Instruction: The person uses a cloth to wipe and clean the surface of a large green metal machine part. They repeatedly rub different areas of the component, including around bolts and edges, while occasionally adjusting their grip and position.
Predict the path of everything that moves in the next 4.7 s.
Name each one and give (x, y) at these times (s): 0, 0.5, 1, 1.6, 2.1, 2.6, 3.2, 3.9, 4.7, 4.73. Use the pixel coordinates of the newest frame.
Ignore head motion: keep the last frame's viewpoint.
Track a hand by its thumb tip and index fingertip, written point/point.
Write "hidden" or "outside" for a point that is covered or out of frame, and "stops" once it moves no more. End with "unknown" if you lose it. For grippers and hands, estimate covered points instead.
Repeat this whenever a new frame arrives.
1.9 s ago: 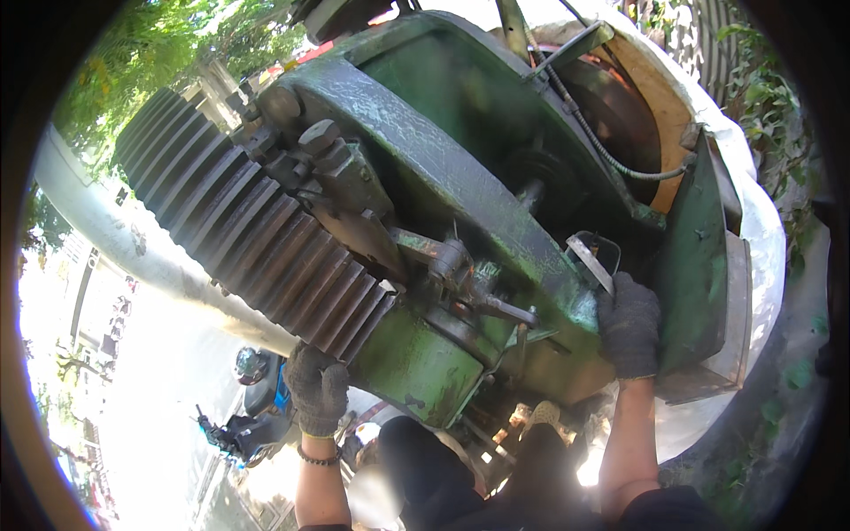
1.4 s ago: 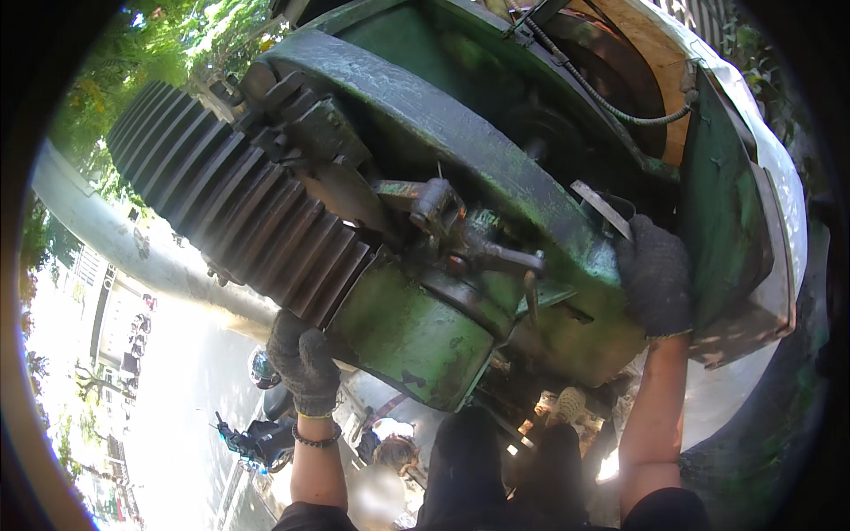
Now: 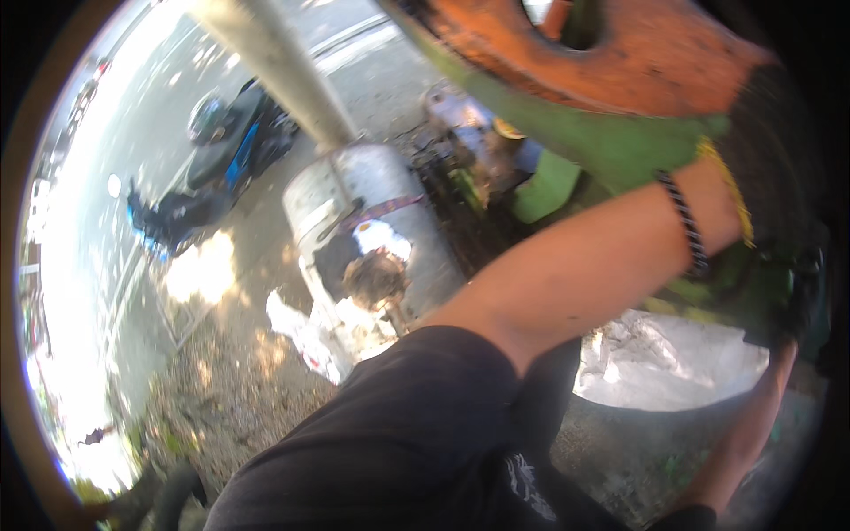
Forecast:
flat metal scraper blade: hidden (703, 353) (542, 247) (397, 263) (371, 276) stops
wooden-handled paintbrush: (341, 219) (341, 219) (341, 219) (341, 219) (341, 219) (335, 217) (677, 275) (792, 266) (778, 253) (779, 251)
right hand: (795, 247)/(795, 235) (678, 354)/(687, 340) (599, 310)/(598, 284) (502, 291)/(496, 240) (638, 294)/(655, 259) (700, 247)/(737, 217) (601, 298)/(602, 260) (788, 253)/(792, 242) (785, 236)/(802, 217) (783, 241)/(798, 221)

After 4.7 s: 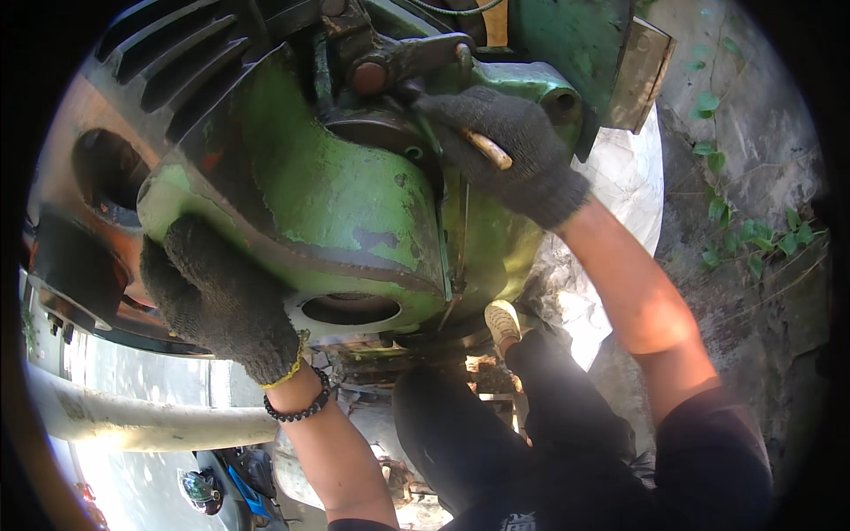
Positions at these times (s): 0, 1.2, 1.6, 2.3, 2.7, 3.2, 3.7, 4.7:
wooden-handled paintbrush: (467, 135) (465, 30) (466, 56) (456, 45) (456, 37) (462, 51) (457, 49) (457, 41)
left hand: (205, 259)/(170, 238) (140, 252)/(131, 209) unknown
right hand: (449, 133)/(419, 103) (570, 51)/(524, 39) (537, 43)/(509, 48) (512, 47)/(489, 51) (498, 32)/(478, 47) (477, 35)/(464, 47) (488, 39)/(476, 49) (479, 25)/(464, 40)

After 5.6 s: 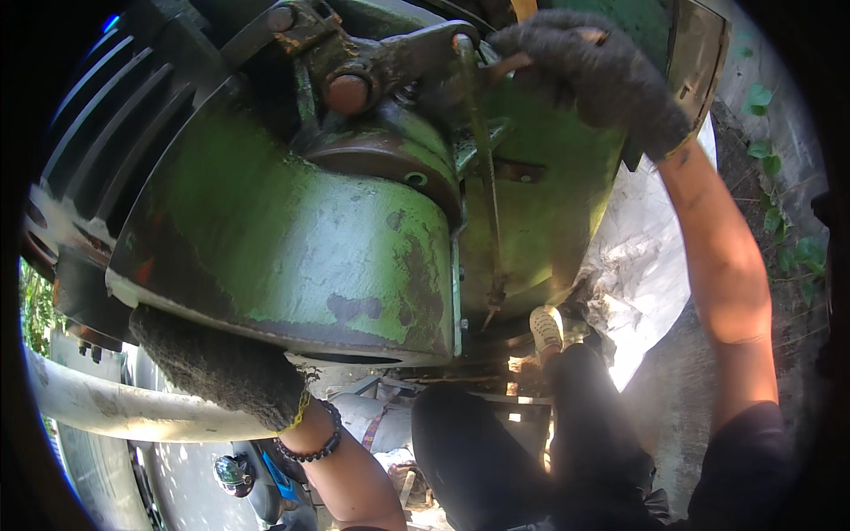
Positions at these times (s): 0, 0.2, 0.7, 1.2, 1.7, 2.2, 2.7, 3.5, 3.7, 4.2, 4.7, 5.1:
wooden-handled paintbrush: (505, 66) (527, 99) (541, 63) (542, 51) (628, 171) (291, 12) (263, 44) (294, 33) (300, 37) outside (298, 27) (282, 30)
left hand: (202, 311)/(148, 308) (196, 309)/(152, 301) (196, 294)/(175, 284) (176, 293)/(179, 275) (179, 280)/(170, 269) (173, 265)/(180, 258) (171, 269)/(177, 259) (177, 264)/(184, 253) (173, 266)/(184, 253) (181, 260)/(188, 247) (178, 260)/(187, 248) (185, 258)/(190, 244)
right hand: (530, 39)/(499, 46) (533, 76)/(515, 69) (526, 61)/(514, 60) (538, 77)/(534, 75) (678, 170)/(652, 141) (254, 76)/(249, 52) (275, 121)/(246, 84) (313, 90)/(315, 67) (289, 91)/(301, 70) (312, 78)/(320, 55) (324, 89)/(335, 67) (282, 99)/(281, 75)

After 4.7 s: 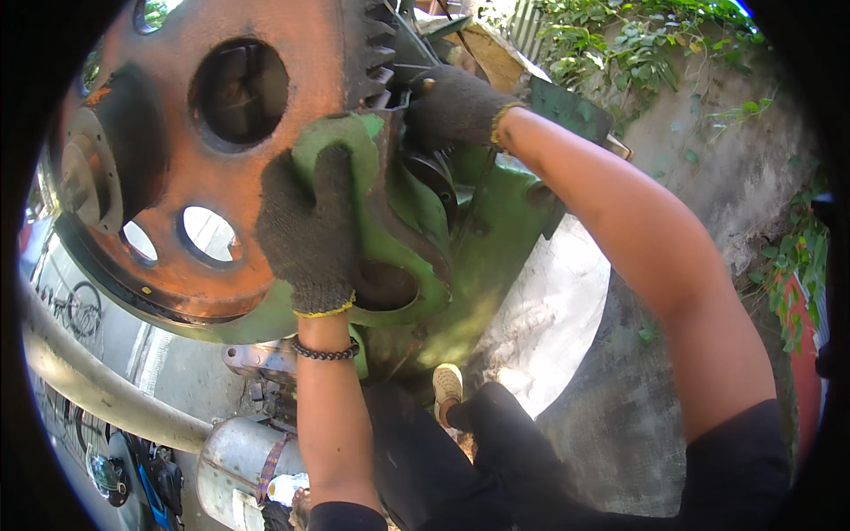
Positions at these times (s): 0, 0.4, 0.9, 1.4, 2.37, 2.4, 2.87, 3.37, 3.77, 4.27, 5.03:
wooden-handled paintbrush: (425, 85) (430, 85) (455, 84) (495, 107) (503, 194) (500, 197) (474, 182) (504, 228) (337, 435) (352, 516) outside
left hand: (331, 151)/(299, 156) (328, 155)/(297, 156) (327, 155)/(294, 155) (324, 153)/(301, 154) (328, 169)/(301, 146) (327, 165)/(299, 147) (329, 157)/(299, 144) (308, 189)/(281, 152) (366, 427)/(366, 408) (360, 509)/(345, 506) outside
right hand: (420, 127)/(424, 118) (406, 118)/(407, 104) (423, 122)/(421, 114) (463, 135)/(457, 124) (500, 197)/(492, 181) (502, 202)/(494, 186) (491, 199)/(475, 183) (523, 275)/(515, 266) (392, 429)/(361, 419) (483, 225)/(482, 197) (450, 256)/(436, 236)

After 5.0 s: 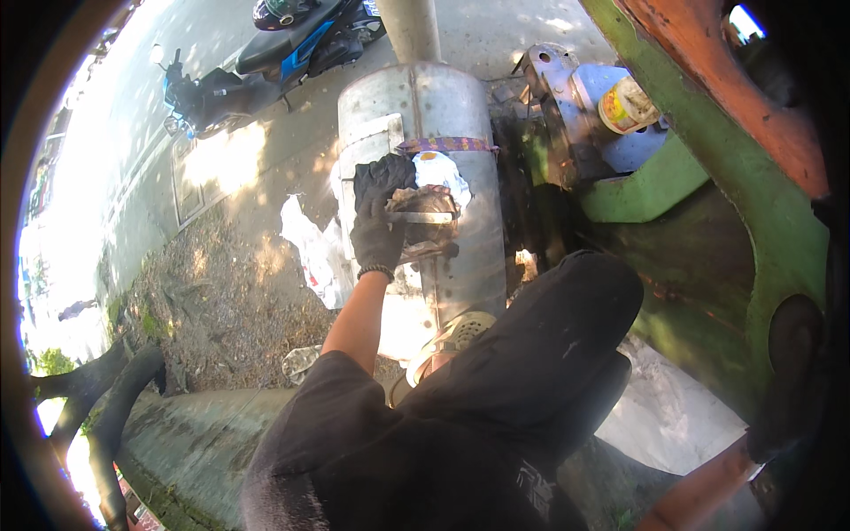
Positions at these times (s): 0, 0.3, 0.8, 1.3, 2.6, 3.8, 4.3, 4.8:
flat metal scraper blade: (418, 218) (419, 217) (654, 279) (786, 381) hidden hidden hidden hidden
left hand: (404, 220)/(386, 199) (386, 208)/(382, 209) (513, 159)/(521, 143) (696, 230)/(700, 224) unknown
right hand: (804, 343)/(819, 328) (801, 336)/(817, 320) (727, 327)/(753, 282) (662, 399)/(695, 372) unknown

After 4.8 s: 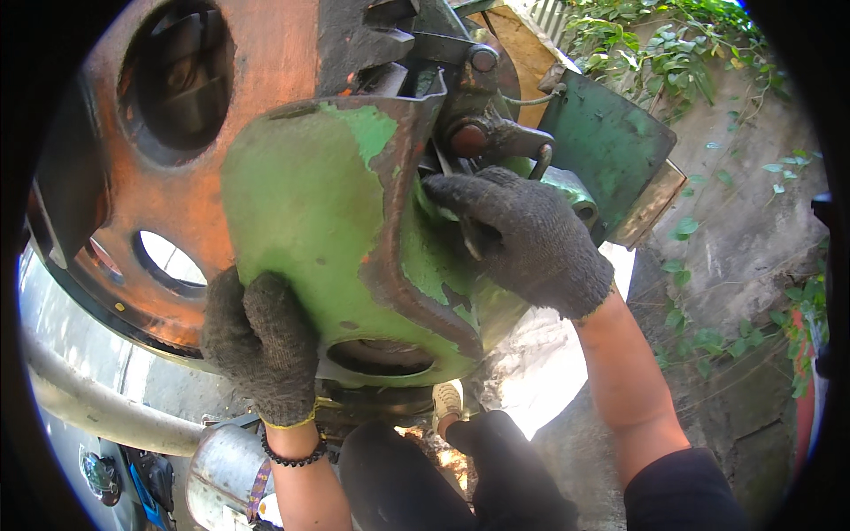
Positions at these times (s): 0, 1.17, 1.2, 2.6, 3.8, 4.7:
flat metal scraper blade: (457, 206) (457, 149) (456, 141) (505, 200) (472, 201) (491, 221)
left hand: (261, 270)/(262, 276) (267, 274)/(271, 287) (265, 276)/(270, 291) (223, 302)/(193, 271) unknown
right hand: (462, 225)/(446, 187) (466, 215)/(446, 191) (461, 209)/(443, 185) (536, 264)/(518, 213) (486, 300)/(488, 254) (505, 300)/(500, 254)

